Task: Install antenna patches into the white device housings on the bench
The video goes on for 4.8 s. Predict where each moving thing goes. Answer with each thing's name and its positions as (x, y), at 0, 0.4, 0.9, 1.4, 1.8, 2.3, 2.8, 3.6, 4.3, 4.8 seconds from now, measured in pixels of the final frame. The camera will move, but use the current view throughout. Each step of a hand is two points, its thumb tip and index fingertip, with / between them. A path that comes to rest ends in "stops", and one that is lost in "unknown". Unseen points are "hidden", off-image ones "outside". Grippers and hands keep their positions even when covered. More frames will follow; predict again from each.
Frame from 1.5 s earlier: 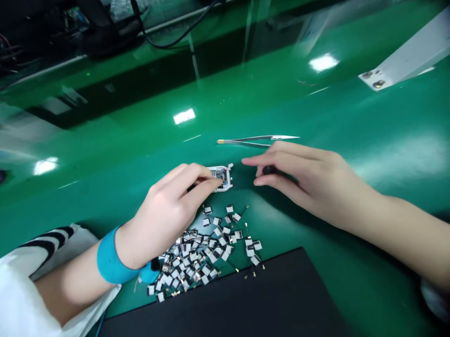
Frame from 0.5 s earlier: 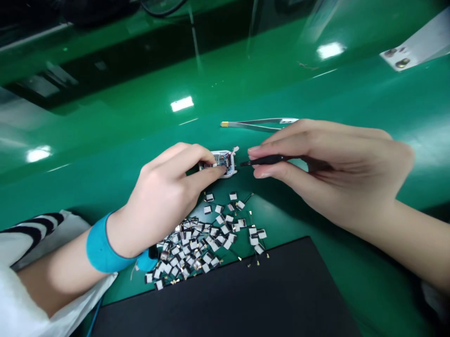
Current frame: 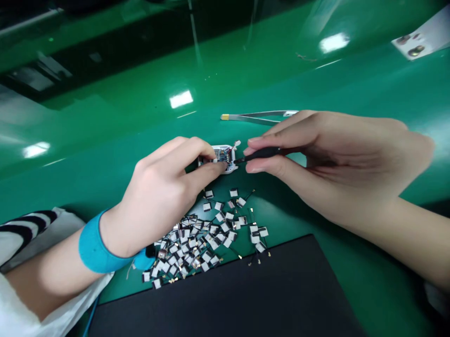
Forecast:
black pressing tool: (264, 154) (258, 153) (247, 154) (253, 151) (251, 151) (259, 146) (261, 145) (250, 154) (249, 158) (244, 157)
left hand: (223, 165)/(222, 172) (223, 166)/(221, 172) (216, 171)/(219, 174) (219, 168)/(223, 171) (219, 168)/(222, 169) (216, 168)/(224, 167) (215, 168)/(223, 168) stops
right hand: (252, 162)/(256, 155) (246, 163)/(252, 164) (236, 160)/(247, 165) (239, 158)/(265, 165) (240, 155)/(259, 164) (244, 157)/(271, 162) (242, 157)/(274, 160) (240, 160)/(254, 168) (244, 157)/(259, 172) (236, 156)/(263, 170)

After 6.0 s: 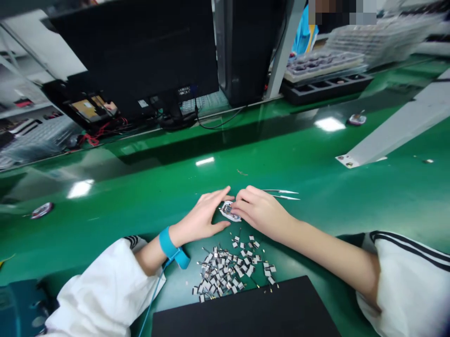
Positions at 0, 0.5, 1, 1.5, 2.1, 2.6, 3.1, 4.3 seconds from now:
white device housing: (231, 211) (227, 208) (228, 208) (226, 204) (225, 205) (225, 206) (223, 200) (166, 192)
white housing with purple rim: (357, 119) (357, 119) (357, 119) (357, 119) (357, 119) (357, 119) (357, 119) (308, 134)
left hand: (229, 222)/(233, 187) (229, 218)/(227, 186) (231, 220)/(226, 187) (229, 215)/(224, 187) (230, 217)/(224, 191) (228, 217)/(224, 191) (226, 209)/(219, 185) (227, 204)/(232, 200)
right hand: (233, 210)/(235, 209) (228, 199)/(230, 202) (225, 204)/(220, 200) (227, 198)/(223, 200) (226, 200)/(227, 202) (222, 199)/(226, 200) (224, 197)/(224, 197) (301, 134)/(308, 135)

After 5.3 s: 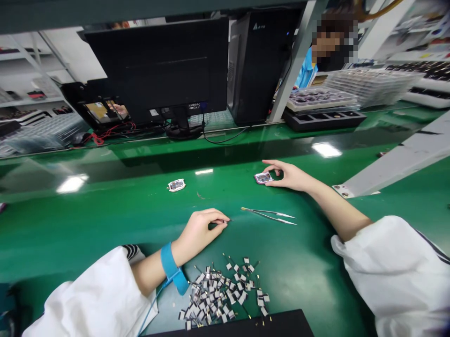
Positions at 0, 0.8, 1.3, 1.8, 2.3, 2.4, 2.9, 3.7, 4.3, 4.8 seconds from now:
white housing with purple rim: (263, 178) (241, 227) (244, 245) (247, 248) (253, 250) (254, 251) (256, 252) (257, 253) (246, 258) (239, 262)
black pressing tool: hidden (266, 225) (264, 233) (261, 241) (262, 241) (262, 241) (262, 241) (262, 241) (262, 248) (254, 256)
left hand: (225, 223)/(231, 223) (235, 237)/(240, 235) (234, 254)/(240, 251) (237, 253)/(242, 250) (237, 252)/(245, 252) (237, 253)/(245, 251) (239, 253)/(245, 251) (237, 252)/(244, 249) (235, 254)/(240, 253) (234, 255)/(236, 256)
right hand: (265, 183)/(262, 162) (250, 227)/(241, 214) (244, 253)/(235, 224) (244, 253)/(236, 229) (246, 255)/(237, 229) (245, 255)/(237, 228) (243, 255)/(237, 228) (247, 251)/(242, 234) (258, 252)/(255, 245) (250, 258)/(246, 257)

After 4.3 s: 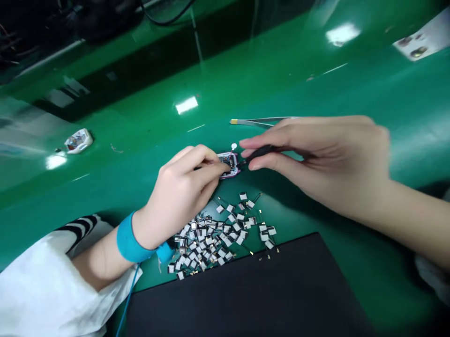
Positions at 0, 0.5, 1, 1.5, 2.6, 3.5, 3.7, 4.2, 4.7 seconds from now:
black pressing tool: (259, 153) (245, 165) (244, 168) (244, 164) (266, 140) (261, 146) (255, 153) (258, 148) (249, 159)
left hand: (221, 173)/(229, 171) (219, 174)/(225, 176) (219, 174)/(222, 176) (219, 173)/(223, 177) (224, 173)/(237, 169) (226, 173)/(233, 170) stops
right hand: (252, 160)/(247, 152) (239, 169)/(234, 169) (238, 168)/(237, 175) (236, 164)/(237, 174) (259, 137)/(267, 144) (251, 153)/(256, 153) (249, 155)/(252, 159) (245, 159)/(256, 157) (240, 161)/(247, 167)

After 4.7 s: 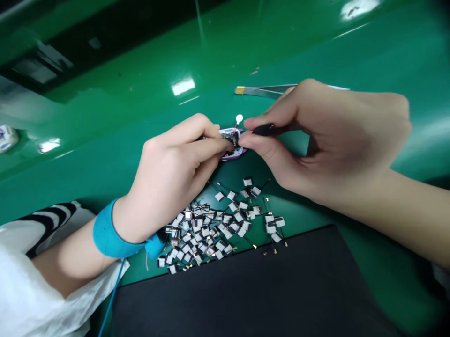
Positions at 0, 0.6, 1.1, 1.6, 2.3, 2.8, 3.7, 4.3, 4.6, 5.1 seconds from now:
white housing with purple rim: (231, 144) (221, 147) (218, 150) hidden (211, 105) (209, 110) (199, 105) (197, 108) (171, 54) (103, 0)
black pressing tool: (262, 130) (255, 143) (250, 141) hidden hidden hidden hidden hidden hidden hidden
left hand: (222, 150)/(233, 152) (222, 151)/(229, 155) (219, 151)/(222, 159) (206, 124)/(222, 77) (220, 148)/(227, 65) (224, 150)/(226, 77) (222, 142)/(208, 90) (219, 139)/(209, 88) (188, 86)/(174, 37) (221, 178)/(215, 185)
right hand: (249, 132)/(258, 141) (251, 136)/(250, 153) (237, 138)/(242, 151) (260, 101)/(251, 111) (228, 113)/(232, 121) (219, 114)/(217, 119) (217, 113)/(227, 118) (199, 108)/(199, 110) outside outside

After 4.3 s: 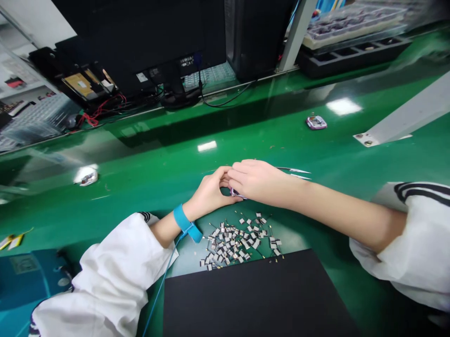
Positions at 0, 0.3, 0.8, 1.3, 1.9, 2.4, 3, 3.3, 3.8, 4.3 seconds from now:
white housing with purple rim: (237, 191) (222, 161) (205, 153) stops
white housing with purple rim: (316, 123) (316, 123) (316, 123) (295, 122) (280, 130) (245, 197) (244, 205) (242, 204) stops
left hand: (242, 200)/(237, 174) (224, 169)/(219, 148) (245, 225)/(241, 230) (241, 217)/(235, 218) (233, 205)/(239, 202) (238, 202)/(242, 200) (245, 213)/(249, 210) stops
right hand: (233, 185)/(231, 183) (288, 143)/(267, 134) (307, 130)/(315, 106) (283, 133)/(303, 113) (273, 144)/(283, 119) (250, 211)/(237, 185) (249, 217)/(240, 198) (249, 216)/(241, 199) (250, 215)/(242, 200) (251, 213)/(242, 200)

